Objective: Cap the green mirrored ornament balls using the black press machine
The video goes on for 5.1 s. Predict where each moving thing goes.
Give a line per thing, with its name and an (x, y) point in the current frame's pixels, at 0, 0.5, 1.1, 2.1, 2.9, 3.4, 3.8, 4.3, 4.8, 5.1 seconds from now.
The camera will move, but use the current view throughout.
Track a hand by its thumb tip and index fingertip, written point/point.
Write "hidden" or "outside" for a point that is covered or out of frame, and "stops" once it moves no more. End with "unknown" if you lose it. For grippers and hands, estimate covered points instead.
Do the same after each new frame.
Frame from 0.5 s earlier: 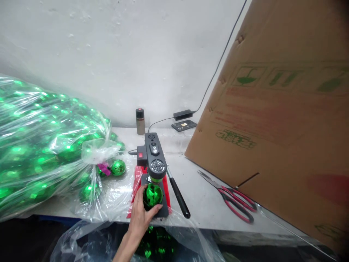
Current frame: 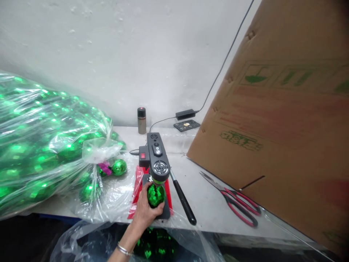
green mirrored ornament ball: (156, 195) (156, 196) (158, 198) (158, 198) (158, 198) (156, 212) hidden hidden hidden hidden
green mirrored ornament ball: (119, 167) (119, 167) (119, 167) (119, 167) (119, 167) (119, 167) (119, 167) (129, 171) (130, 179) (144, 188)
black press machine lever: (184, 200) (184, 200) (182, 201) (182, 201) (179, 208) (185, 196) (183, 199) (181, 203) (183, 194) (183, 195)
left hand: (160, 203)/(151, 184) (162, 204)/(152, 185) (162, 206)/(153, 186) (161, 207)/(153, 187) (161, 206)/(152, 186) (159, 222)/(149, 201) (130, 192)/(130, 183) (133, 174)/(128, 165) (131, 174)/(128, 173) (144, 186)/(138, 180)

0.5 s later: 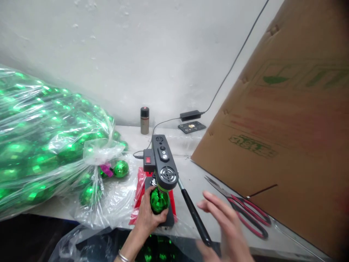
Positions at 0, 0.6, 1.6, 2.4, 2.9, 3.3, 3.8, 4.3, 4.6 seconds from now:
green mirrored ornament ball: (159, 200) (160, 202) (161, 201) (160, 202) (158, 217) hidden hidden hidden hidden
green mirrored ornament ball: (121, 169) (121, 169) (121, 169) (121, 169) (121, 169) (121, 169) (131, 173) (132, 181) (147, 191)
black press machine lever: (195, 215) (191, 213) (191, 213) (187, 218) (197, 209) (193, 211) (190, 214) (194, 206) (195, 207)
left hand: (164, 208)/(154, 188) (165, 210)/(155, 188) (163, 211)/(155, 189) (163, 210)/(154, 189) (161, 227)/(152, 204) (132, 194)/(132, 185) (135, 176)/(130, 165) (133, 176)/(130, 175) (147, 190)/(140, 181)

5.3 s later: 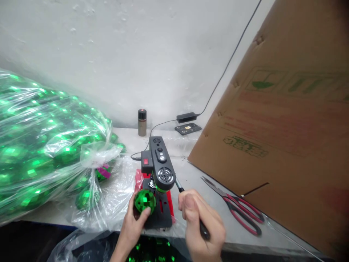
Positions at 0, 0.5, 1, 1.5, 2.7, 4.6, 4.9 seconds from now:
green mirrored ornament ball: (145, 202) (152, 200) (159, 202) (158, 201) (158, 200) hidden hidden
green mirrored ornament ball: (103, 172) (103, 172) (103, 172) (103, 172) (103, 172) (116, 169) (130, 187)
black press machine lever: (191, 207) (193, 206) (193, 207) (189, 212) (190, 216) (187, 210) (191, 209)
left hand: (147, 205)/(139, 191) (153, 206)/(143, 188) (163, 211)/(153, 189) (163, 212)/(154, 189) (164, 210)/(154, 188) (122, 173)/(115, 163) (127, 180)/(127, 178)
right hand: (185, 196)/(184, 221) (186, 195)/(185, 218) (187, 198)/(185, 221) (189, 208)/(181, 230) (190, 211)/(180, 231) (183, 205)/(180, 226) (187, 198)/(184, 220)

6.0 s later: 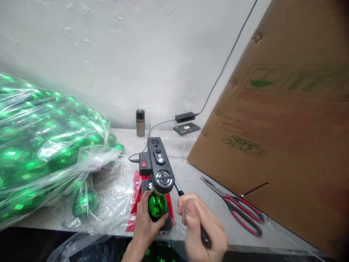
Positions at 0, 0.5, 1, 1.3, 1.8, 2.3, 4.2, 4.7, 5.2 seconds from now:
green mirrored ornament ball: hidden hidden hidden hidden hidden hidden hidden (126, 186) (144, 202)
left hand: (162, 211)/(150, 191) (162, 213)/(151, 192) (162, 213)/(152, 192) (161, 212)/(152, 192) (162, 211)/(153, 191) (162, 209)/(152, 191) (119, 158)/(116, 155) (119, 180)/(128, 181) (143, 199)/(141, 191)
right hand: (186, 201)/(182, 223) (189, 214)/(178, 231) (190, 213)/(179, 234) (189, 212)/(181, 235) (190, 215)/(181, 233) (190, 216)/(180, 232) unknown

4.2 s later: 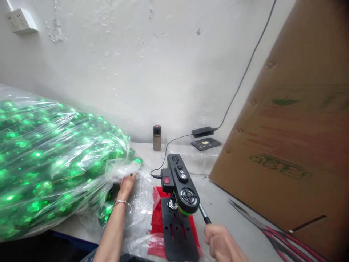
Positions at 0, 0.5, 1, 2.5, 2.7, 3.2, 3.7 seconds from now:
green mirrored ornament ball: hidden (145, 202) (163, 223) (178, 227) stops
black press machine lever: hidden (220, 239) (222, 235) (220, 245) stops
left hand: (137, 172)/(134, 169) (138, 194)/(145, 197) (162, 219)/(159, 210) (182, 237)/(171, 210) stops

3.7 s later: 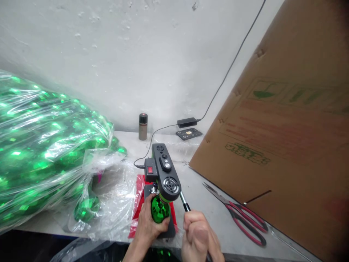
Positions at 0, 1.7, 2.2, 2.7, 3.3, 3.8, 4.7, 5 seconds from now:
green mirrored ornament ball: (122, 152) (122, 152) (127, 169) (133, 189) (143, 208) (157, 210) (160, 213) (161, 213)
left hand: (164, 217)/(155, 194) (129, 189)/(129, 181) (126, 147)/(126, 146) (136, 190)/(129, 178) (145, 207)/(136, 196) (160, 214)/(148, 194) (163, 220)/(152, 199) (164, 219)/(153, 197)

